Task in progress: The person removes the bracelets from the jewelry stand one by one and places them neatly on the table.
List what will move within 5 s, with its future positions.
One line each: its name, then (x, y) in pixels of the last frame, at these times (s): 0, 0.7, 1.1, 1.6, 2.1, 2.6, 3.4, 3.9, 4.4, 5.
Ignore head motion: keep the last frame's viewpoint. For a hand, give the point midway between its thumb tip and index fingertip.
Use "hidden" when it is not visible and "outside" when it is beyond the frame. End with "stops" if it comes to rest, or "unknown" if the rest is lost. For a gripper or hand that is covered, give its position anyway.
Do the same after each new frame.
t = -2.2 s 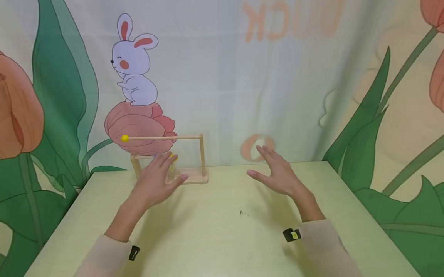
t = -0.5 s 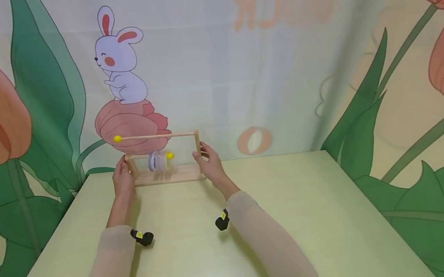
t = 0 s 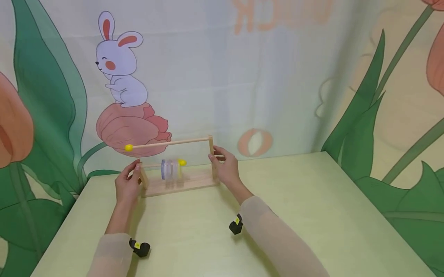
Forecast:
wooden jewelry stand: (178, 168) (217, 169) (229, 168) stops
yellow bracelet: (180, 169) (221, 170) (232, 169) (232, 170) (231, 170) (231, 170) hidden hidden (230, 169) (232, 169)
lavender bracelet: (176, 169) (216, 170) (228, 169) stops
pale pink bracelet: (172, 169) (212, 170) (223, 169) stops
pale lilac bracelet: (168, 169) (208, 170) (219, 169) stops
blue bracelet: (164, 169) (204, 170) (215, 169) stops
left hand: (145, 160) (184, 160) (196, 161) stops
right hand: (212, 149) (250, 150) (261, 151) (260, 151) (260, 151) (232, 160) (226, 167) (226, 167) (227, 164) (231, 166)

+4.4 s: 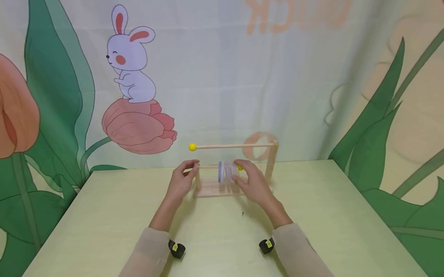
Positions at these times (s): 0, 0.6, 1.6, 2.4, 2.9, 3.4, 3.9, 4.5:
right hand: (233, 166) (236, 169) (233, 169) (234, 169) (233, 169) (233, 169) (235, 167) (239, 173)

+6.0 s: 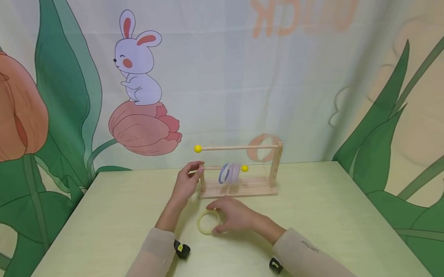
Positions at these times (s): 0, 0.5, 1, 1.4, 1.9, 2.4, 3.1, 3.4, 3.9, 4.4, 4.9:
lavender bracelet: (236, 174) (236, 174) (236, 174) (236, 174) (236, 174) (236, 174) (237, 173) (238, 173) (238, 174) (239, 173) (245, 172)
right hand: (212, 214) (212, 215) (212, 215) (212, 215) (212, 214) (215, 202) (234, 167) (234, 168) (235, 169) (235, 169) (242, 168)

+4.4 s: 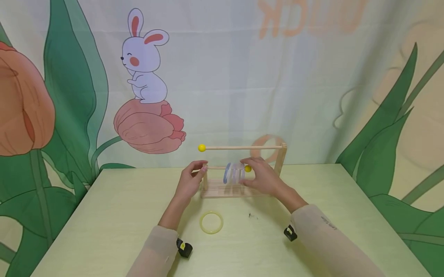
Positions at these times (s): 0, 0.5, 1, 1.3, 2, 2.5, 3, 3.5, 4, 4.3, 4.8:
lavender bracelet: (242, 173) (248, 172) (253, 181) (252, 192) (237, 210) (234, 214) (233, 217) stops
right hand: (239, 169) (245, 168) (250, 177) (248, 186) (236, 200) (235, 206) (235, 211) (235, 212) (236, 208) (237, 194) (242, 170)

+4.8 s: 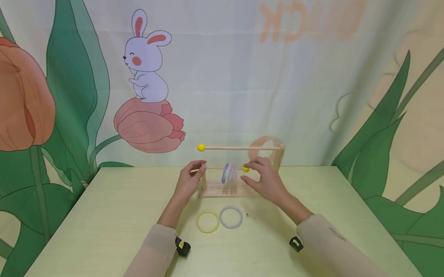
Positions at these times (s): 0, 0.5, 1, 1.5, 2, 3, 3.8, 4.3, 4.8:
pale pink bracelet: (234, 174) (234, 174) (235, 174) (235, 174) (239, 174) (254, 182) (255, 204) (251, 208) (252, 212)
right hand: (241, 170) (237, 169) (235, 170) (234, 170) (238, 171) (250, 178) (251, 198) (250, 201) (252, 206)

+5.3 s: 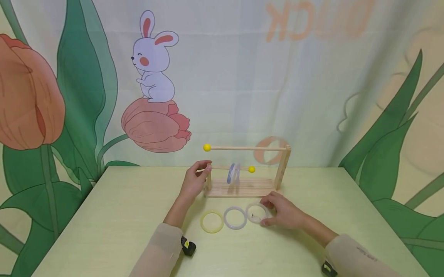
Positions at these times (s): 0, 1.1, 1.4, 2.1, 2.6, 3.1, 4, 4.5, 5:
right hand: (258, 208) (257, 209) (258, 209) (248, 178) (236, 166) (234, 166) (235, 169) stops

